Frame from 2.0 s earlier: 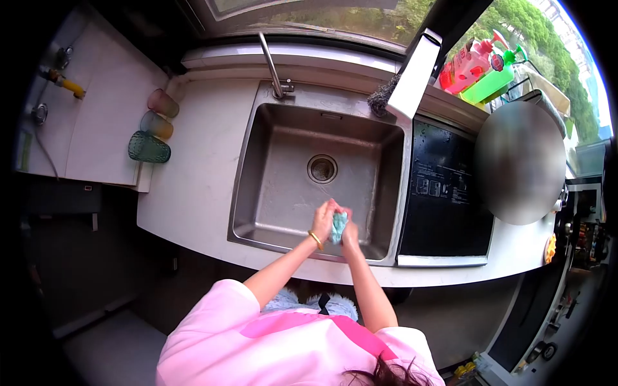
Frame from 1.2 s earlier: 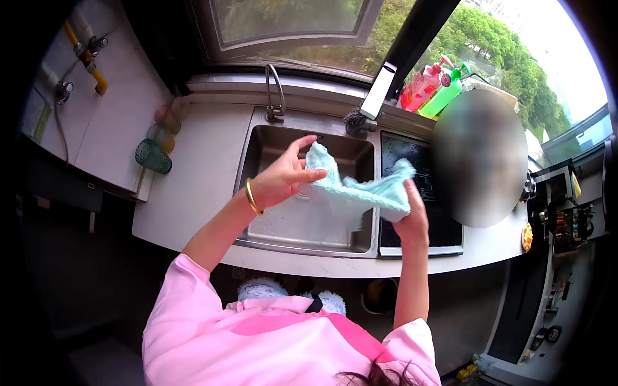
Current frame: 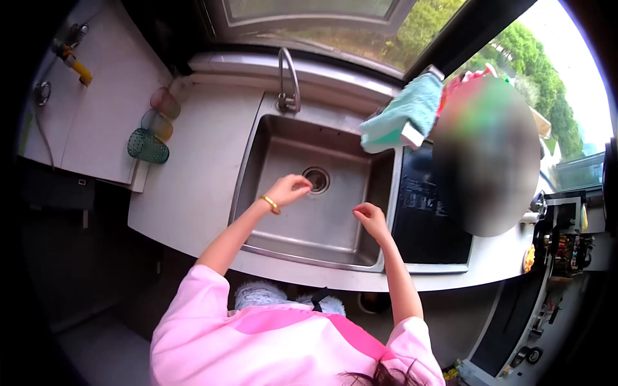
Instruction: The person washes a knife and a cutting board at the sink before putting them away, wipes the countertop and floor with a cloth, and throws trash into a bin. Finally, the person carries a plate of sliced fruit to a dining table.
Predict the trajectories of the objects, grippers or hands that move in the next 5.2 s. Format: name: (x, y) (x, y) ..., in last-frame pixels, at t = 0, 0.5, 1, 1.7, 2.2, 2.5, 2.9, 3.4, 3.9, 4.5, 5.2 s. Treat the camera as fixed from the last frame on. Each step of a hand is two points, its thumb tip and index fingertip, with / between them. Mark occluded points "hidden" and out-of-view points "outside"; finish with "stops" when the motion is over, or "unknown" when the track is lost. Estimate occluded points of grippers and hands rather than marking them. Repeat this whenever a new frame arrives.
metal sink strainer basket: (316, 179) (315, 180) (323, 182) (414, 314) (394, 307) (431, 290) (323, 165) (321, 170) stops
roll of plastic wrap: hidden (527, 213) (527, 213) (527, 213) (527, 213) (527, 213) (527, 213) (527, 213) (527, 213) (526, 217) (532, 248)
left hand: (308, 189)/(308, 185) (261, 241)/(263, 237) (301, 251)/(304, 247) (355, 333)/(357, 332) (357, 321)/(359, 320) (371, 300)/(374, 297) (276, 237)/(278, 232) (265, 188)/(296, 178) (404, 285)/(410, 272) (540, 214)/(549, 200) (547, 245)/(553, 228)
right hand: (355, 214)/(355, 210) (316, 191)/(317, 187) (324, 190)/(325, 192) (405, 323)/(410, 319) (399, 309)/(398, 305) (444, 286)/(437, 282) (324, 177)/(324, 172) (423, 246)/(418, 240) (437, 352)/(442, 348) (383, 371)/(381, 371) (383, 383)/(381, 382)

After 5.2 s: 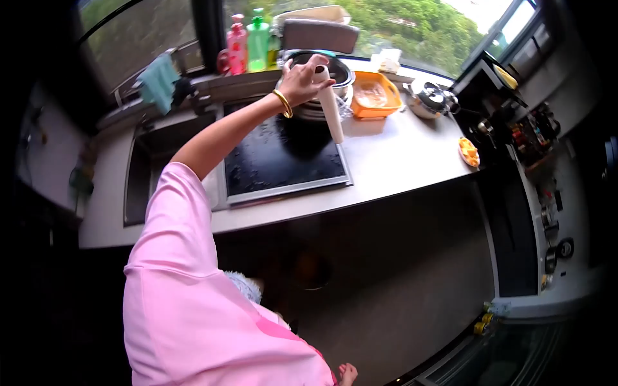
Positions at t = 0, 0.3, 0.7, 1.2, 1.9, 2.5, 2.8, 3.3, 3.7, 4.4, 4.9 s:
roll of plastic wrap: (329, 104) (145, 177) (71, 224) (66, 220) (68, 224) stops
left hand: (334, 83)/(325, 65) (136, 148)/(129, 131) (59, 208)/(54, 205) (55, 207)/(51, 205) (58, 215)/(50, 209) (57, 209)/(48, 201) (57, 202)/(49, 193) (99, 219)/(114, 208) (280, 298)/(278, 279) (401, 224)/(399, 223) (402, 221)/(391, 217)
right hand: (347, 361)/(345, 361) (355, 330)/(355, 330) (276, 308)/(278, 304) (263, 305)/(265, 305) (289, 324)/(290, 324) (282, 329)/(283, 329) (268, 318)/(273, 313) (168, 279)/(162, 263) (378, 337)/(386, 332) (454, 231)/(455, 226) (413, 125)/(409, 117)

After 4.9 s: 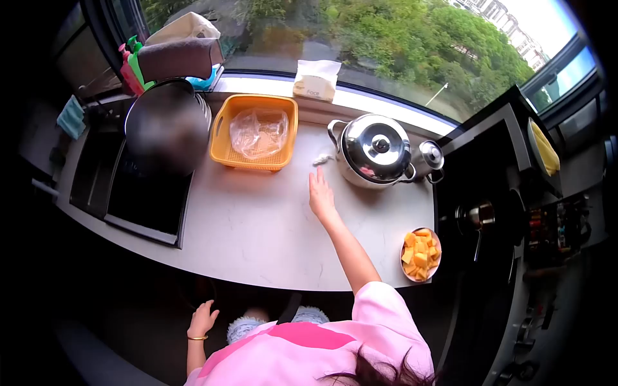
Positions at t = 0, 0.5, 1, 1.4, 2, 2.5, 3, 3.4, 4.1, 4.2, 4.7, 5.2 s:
crumpled white tissue: (322, 159) (283, 204) (204, 331) hidden hidden hidden hidden hidden hidden hidden hidden hidden
plate of sliced orange fruit: (420, 255) (420, 255) (420, 255) (420, 255) (420, 255) (420, 255) (420, 255) (420, 255) (420, 257) (419, 256) (405, 264) (335, 372)
left hand: (217, 313)/(211, 302) (232, 330)/(225, 322) (217, 376)/(211, 371) (233, 382)/(227, 376) (356, 373)/(360, 364) (445, 355)/(446, 348) (455, 356)/(454, 350) outside outside outside outside outside
right hand: (315, 192)/(313, 177) (283, 210)/(286, 206) (205, 330)/(208, 329) (268, 345)/(269, 345) outside outside (471, 356)/(470, 353) (454, 315)/(448, 310) (436, 278)/(434, 265) (433, 277)/(433, 262) (428, 280)/(424, 265) (375, 377)/(361, 373)

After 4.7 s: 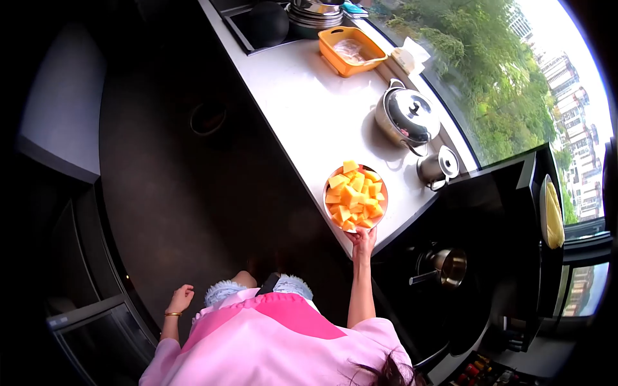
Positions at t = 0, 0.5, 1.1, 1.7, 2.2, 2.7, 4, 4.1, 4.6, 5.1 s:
plate of sliced orange fruit: (355, 198) (221, 171) (74, 197) (58, 191) (68, 189) (93, 191) (45, 233) (45, 238) (47, 259) (48, 265)
left hand: (191, 293)/(190, 287) (194, 323)/(196, 324) (132, 317)/(134, 317) (162, 298)/(167, 299) (98, 275)/(99, 276) (164, 272)/(167, 273) (63, 221)/(66, 219) (58, 224)/(61, 222) (46, 229)/(49, 227) (39, 238)/(40, 239)
right hand: (358, 229)/(368, 217) (232, 194)/(232, 178) (70, 191)/(71, 187) (53, 177)/(55, 178) (67, 179)/(67, 177) (99, 179)/(96, 180) (43, 220)/(44, 223) (43, 227)/(43, 229) (44, 248)/(44, 251) (44, 253)/(45, 257)

